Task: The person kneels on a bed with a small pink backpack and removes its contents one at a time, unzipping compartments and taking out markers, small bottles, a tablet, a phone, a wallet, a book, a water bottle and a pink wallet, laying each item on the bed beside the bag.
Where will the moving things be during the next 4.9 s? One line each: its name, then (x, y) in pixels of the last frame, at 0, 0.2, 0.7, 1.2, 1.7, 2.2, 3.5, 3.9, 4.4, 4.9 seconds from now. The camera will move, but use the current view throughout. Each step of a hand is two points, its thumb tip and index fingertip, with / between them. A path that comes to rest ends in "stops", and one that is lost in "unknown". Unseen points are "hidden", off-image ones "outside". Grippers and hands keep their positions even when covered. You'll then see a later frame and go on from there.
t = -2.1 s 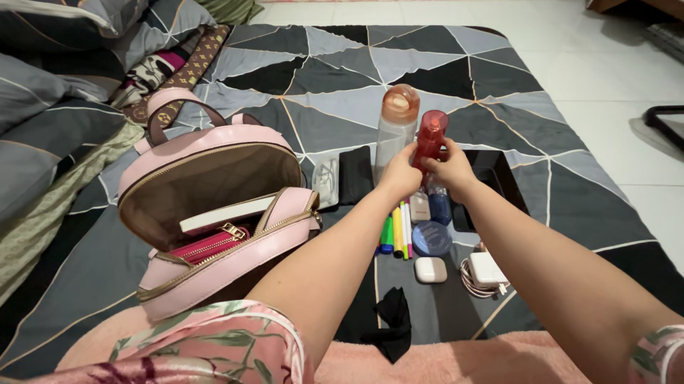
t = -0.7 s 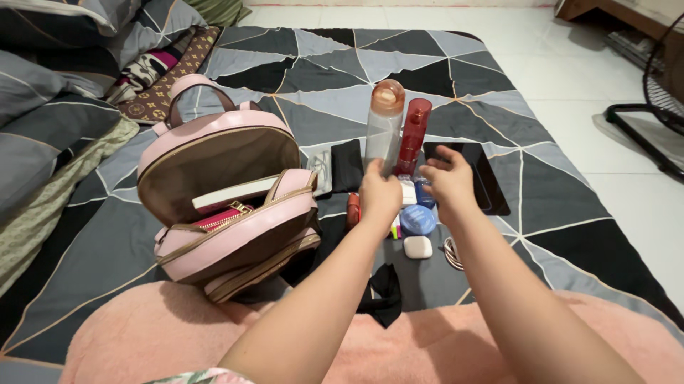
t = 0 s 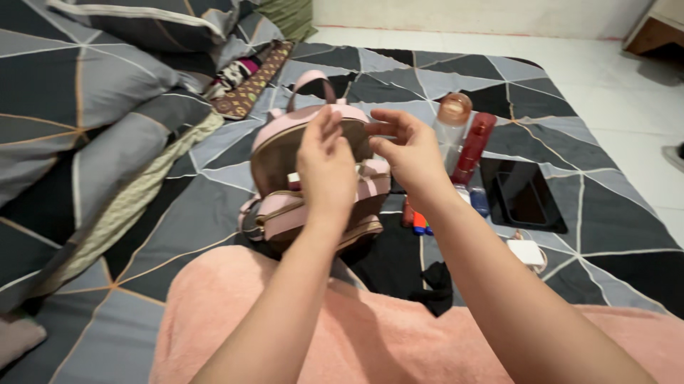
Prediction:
pink and brown backpack: (315, 181) (315, 181) (315, 181) (321, 186) (325, 195) (314, 178) (310, 179) (266, 167) (271, 170) (274, 169)
white paperback book: (296, 179) (296, 179) (333, 176) (331, 168) (338, 149) (476, 136) (444, 228) (437, 222) (416, 218) (395, 221)
left hand: (340, 139)/(330, 109) (307, 145)/(302, 123) (311, 182)/(311, 171) (302, 170)/(313, 162) (295, 141)/(305, 119) (436, 143)/(430, 101) (388, 194)/(369, 193) (343, 170)/(323, 168) (364, 182)/(358, 190) (361, 237)/(368, 242)
right hand: (374, 144)/(373, 114) (357, 148)/(353, 120) (355, 164)/(348, 141) (359, 169)/(357, 159) (363, 168)/(361, 145) (468, 149)/(475, 138) (466, 247)/(469, 226) (458, 238)/(460, 220) (437, 234)/(438, 222) (414, 231)/(416, 223)

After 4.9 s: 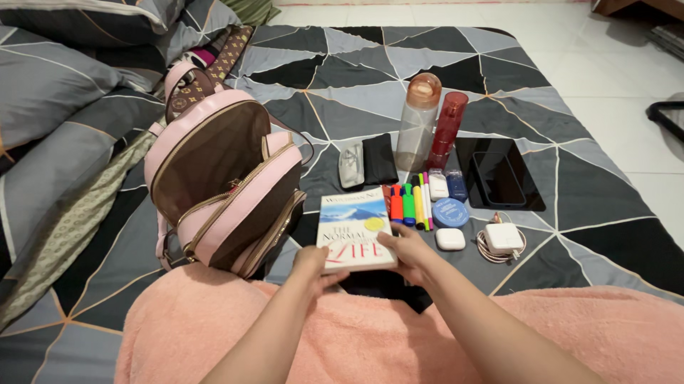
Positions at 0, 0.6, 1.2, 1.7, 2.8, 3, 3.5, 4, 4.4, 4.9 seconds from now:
pink and brown backpack: (227, 183) (227, 183) (227, 183) (227, 183) (240, 203) (248, 216) (246, 209) (240, 207) (243, 208) (230, 189)
white paperback book: (355, 229) (346, 204) (347, 194) (326, 223) stops
hot pink zip wallet: (235, 199) (235, 199) (235, 199) (235, 199) (235, 199) (235, 199) (235, 199) (229, 222) (180, 209) (147, 173)
left hand: (325, 246)/(334, 249) (326, 225)/(333, 219) (334, 223)/(323, 214) (340, 214)/(339, 206) (211, 214)/(205, 221) (230, 254)/(210, 199) (244, 247)/(209, 195) (242, 232)/(228, 216) (190, 189)/(186, 164) (207, 174)/(207, 126)
right hand: (379, 234)/(382, 224) (377, 235)/(378, 219) (375, 233)/(376, 219) (407, 208)/(391, 207) (311, 193)/(293, 177) (350, 209)/(302, 209) (333, 199)/(290, 202) (315, 196)/(282, 190) (288, 171)/(271, 153) (333, 110)/(283, 146)

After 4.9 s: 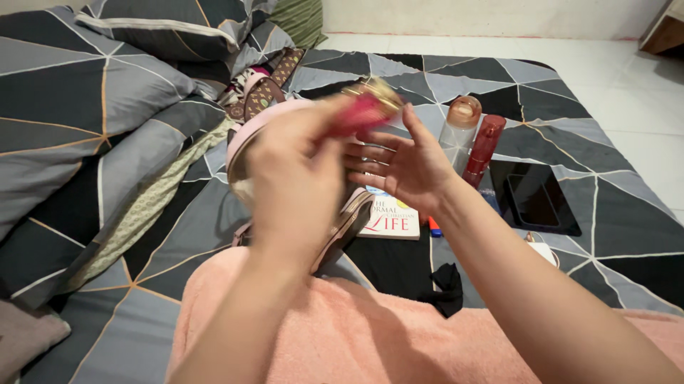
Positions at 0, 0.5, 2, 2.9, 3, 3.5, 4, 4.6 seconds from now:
hot pink zip wallet: (356, 115) (413, 158) (440, 172) (402, 189) (400, 191) (399, 188) (394, 189) (391, 195)
left hand: (331, 142)/(341, 106) (410, 232)/(427, 213) (405, 189)/(422, 188) (390, 205)/(388, 198) (387, 210)/(386, 208) (388, 210)/(378, 206) (397, 219)/(373, 207) (309, 150)/(309, 128)
right hand: (411, 108)/(361, 137) (437, 136)/(405, 143) (518, 188)/(490, 193) (420, 204)/(408, 206) (417, 208)/(408, 208) (412, 207)/(422, 202) (412, 214)/(416, 204) (389, 141)/(386, 130)

